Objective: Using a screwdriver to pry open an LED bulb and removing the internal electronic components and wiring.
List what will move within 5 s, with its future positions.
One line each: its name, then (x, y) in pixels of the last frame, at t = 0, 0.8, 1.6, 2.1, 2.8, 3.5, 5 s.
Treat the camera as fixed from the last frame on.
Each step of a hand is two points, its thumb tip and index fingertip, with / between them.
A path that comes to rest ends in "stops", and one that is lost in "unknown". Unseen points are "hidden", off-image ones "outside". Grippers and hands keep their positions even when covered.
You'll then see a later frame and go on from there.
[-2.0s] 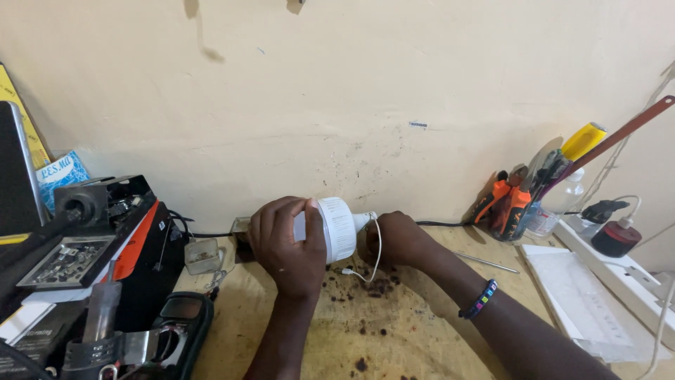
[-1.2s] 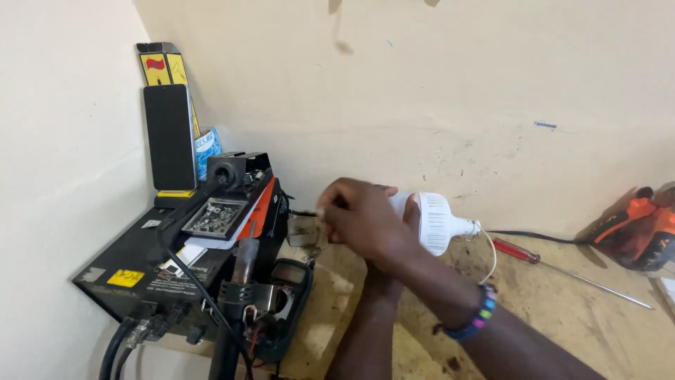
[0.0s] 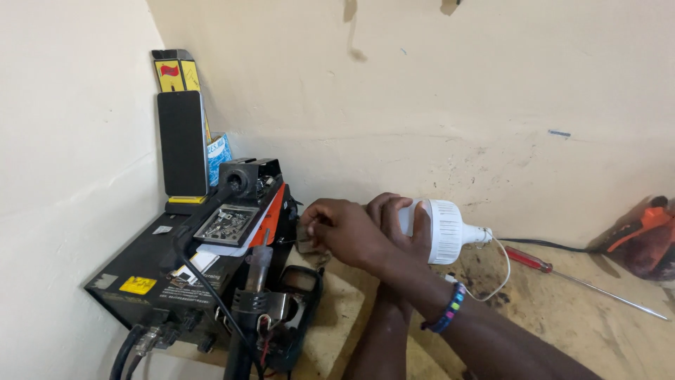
white LED bulb: (433, 231) (436, 227) (428, 226) (426, 226) (420, 225) (422, 235) (416, 225)
white bulb end cap with cable: (481, 235) (490, 234) (494, 234) (488, 239) (498, 235) (503, 226) (496, 229)
left hand: (424, 196)/(405, 198) (422, 202)/(406, 194) (409, 202)/(398, 195) (405, 202)/(397, 195) (389, 204)/(387, 199) (504, 237)/(499, 217) (492, 223)/(491, 224)
right hand: (313, 226)/(302, 224) (482, 234)/(469, 228) (492, 240)/(478, 229) (484, 259)/(475, 233) (483, 252)/(487, 227) (487, 230)/(498, 217) (486, 244)/(499, 222)

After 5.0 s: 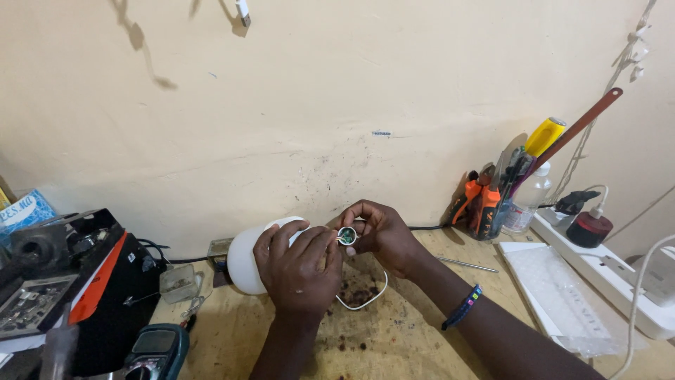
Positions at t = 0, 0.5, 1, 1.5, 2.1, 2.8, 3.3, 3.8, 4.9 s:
white LED bulb: (259, 254) (261, 254) (264, 256) (269, 256) (273, 254) (278, 250) (277, 250) stops
red-handled screwdriver: (446, 261) (446, 261) (446, 261) (384, 244) (386, 205) (384, 211) (373, 218) (370, 223) (364, 200)
white bulb end cap with cable: (347, 235) (347, 236) (351, 245) (350, 254) (353, 256) (358, 261) (357, 262) (357, 264) (352, 260)
left hand: (332, 234)/(332, 235) (331, 236)/(335, 224) (337, 241)/(336, 247) (343, 256)/(339, 256) (343, 256)/(343, 251) (344, 254)/(346, 254) (345, 256)/(346, 257) (345, 255)/(347, 255) (360, 270)/(339, 252)
right hand: (343, 252)/(347, 229) (347, 252)/(346, 230) (367, 235)/(359, 221) (384, 251)/(380, 240) (392, 182)/(397, 159) (377, 200)/(389, 167) (374, 208)/(383, 179) (370, 213)/(378, 184) (359, 201)/(348, 169)

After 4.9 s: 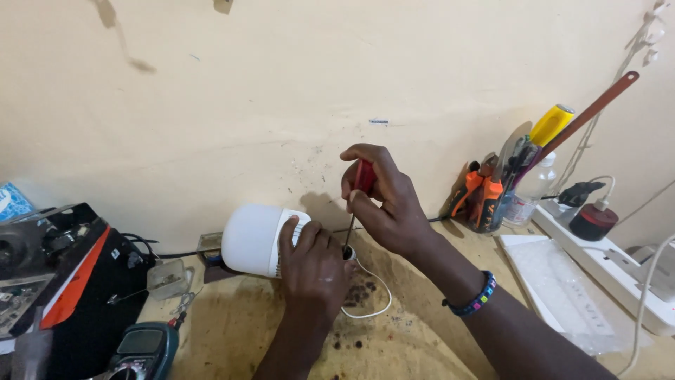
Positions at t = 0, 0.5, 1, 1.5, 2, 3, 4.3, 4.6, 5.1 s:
red-handled screwdriver: (358, 201) (355, 211) (354, 212) (350, 217) (344, 221) (342, 222) (334, 215) (339, 224) (341, 237)
left hand: (356, 264)/(335, 245) (347, 262)/(337, 246) (346, 243)/(329, 241) (338, 238)/(330, 240) (336, 243)/(329, 245) (352, 263)/(333, 245) (346, 266)/(334, 236) stops
right hand: (356, 192)/(343, 158) (352, 203)/(340, 167) (354, 205)/(347, 172) (352, 211)/(344, 178) (346, 213)/(332, 190) (342, 221)/(327, 214) (322, 216)/(310, 203) (320, 183)/(336, 189) (311, 191)/(347, 195)

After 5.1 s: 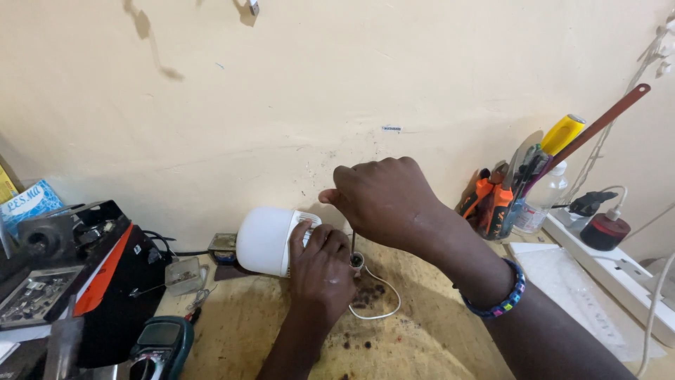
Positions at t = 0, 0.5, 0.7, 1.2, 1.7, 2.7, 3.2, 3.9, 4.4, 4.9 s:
red-handled screwdriver: (353, 237) (353, 242) (349, 235) (351, 215) (355, 228) (367, 214) (401, 199) (387, 211) stops
right hand: (325, 193)/(358, 198) (330, 201)/(350, 196) (360, 219)/(334, 212) (333, 222)/(345, 189) (334, 195)/(363, 196) (374, 203)/(364, 203) (411, 178)/(409, 177) (388, 193)/(389, 196) stops

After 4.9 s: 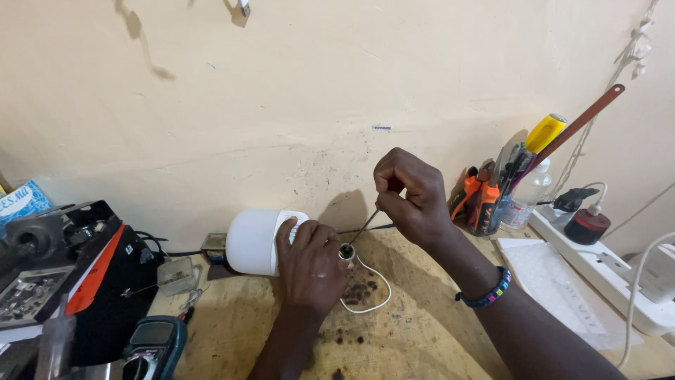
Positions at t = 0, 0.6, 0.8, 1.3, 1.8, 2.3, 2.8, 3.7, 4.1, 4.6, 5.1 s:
red-handled screwdriver: (380, 208) (378, 208) (378, 208) (380, 207) (388, 228) (395, 246) (401, 262) stops
white bulb end cap with cable: (346, 251) (346, 251) (346, 251) (346, 251) (346, 250) (344, 249) (344, 247) (344, 247) (343, 245) (341, 248) (345, 237)
left hand: (343, 260)/(338, 246) (346, 263)/(337, 247) (345, 262)/(337, 247) (343, 262)/(337, 246) (348, 262)/(336, 244) (351, 263)/(333, 244) (330, 252)/(337, 239) (336, 254)/(333, 241) (333, 247)/(331, 240) (335, 247)/(334, 246) (333, 238)/(331, 241)
right hand: (381, 190)/(382, 196) (378, 192)/(381, 198) (380, 192)/(381, 197) (382, 190)/(383, 194) (388, 196)/(386, 198) (362, 244)/(345, 235) (351, 253)/(336, 240) (344, 258)/(338, 245) (343, 258)/(336, 240) (351, 254)/(341, 236) (361, 214)/(355, 209)

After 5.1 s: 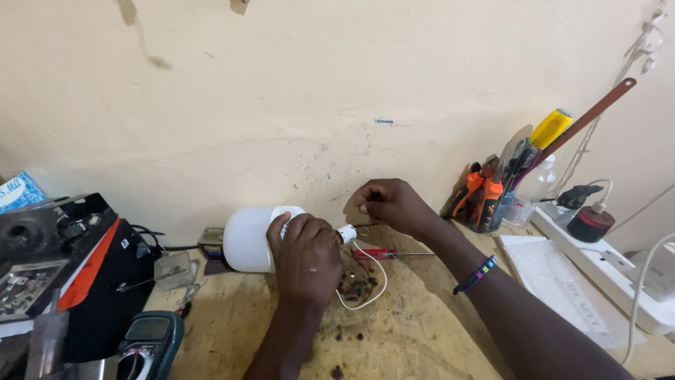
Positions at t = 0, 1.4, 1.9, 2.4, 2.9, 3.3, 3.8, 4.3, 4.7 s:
white LED bulb: (262, 240) (275, 239) (272, 242) (270, 248) (264, 234) stops
white bulb end cap with cable: (346, 233) (359, 246) (348, 237) (350, 232) (343, 225) (353, 227) stops
left hand: (335, 234)/(332, 238) (348, 230)/(340, 246) (340, 236)/(332, 245) (299, 216)/(297, 236) (331, 229)/(330, 231) (337, 230)/(335, 231) stops
right hand: (362, 210)/(357, 205) (279, 216)/(283, 215) (126, 272)/(139, 278) (203, 226)/(201, 226) (343, 212)/(332, 210) (352, 229)/(340, 221) (355, 231)/(343, 223) (356, 229)/(343, 220) (360, 228)/(346, 220)

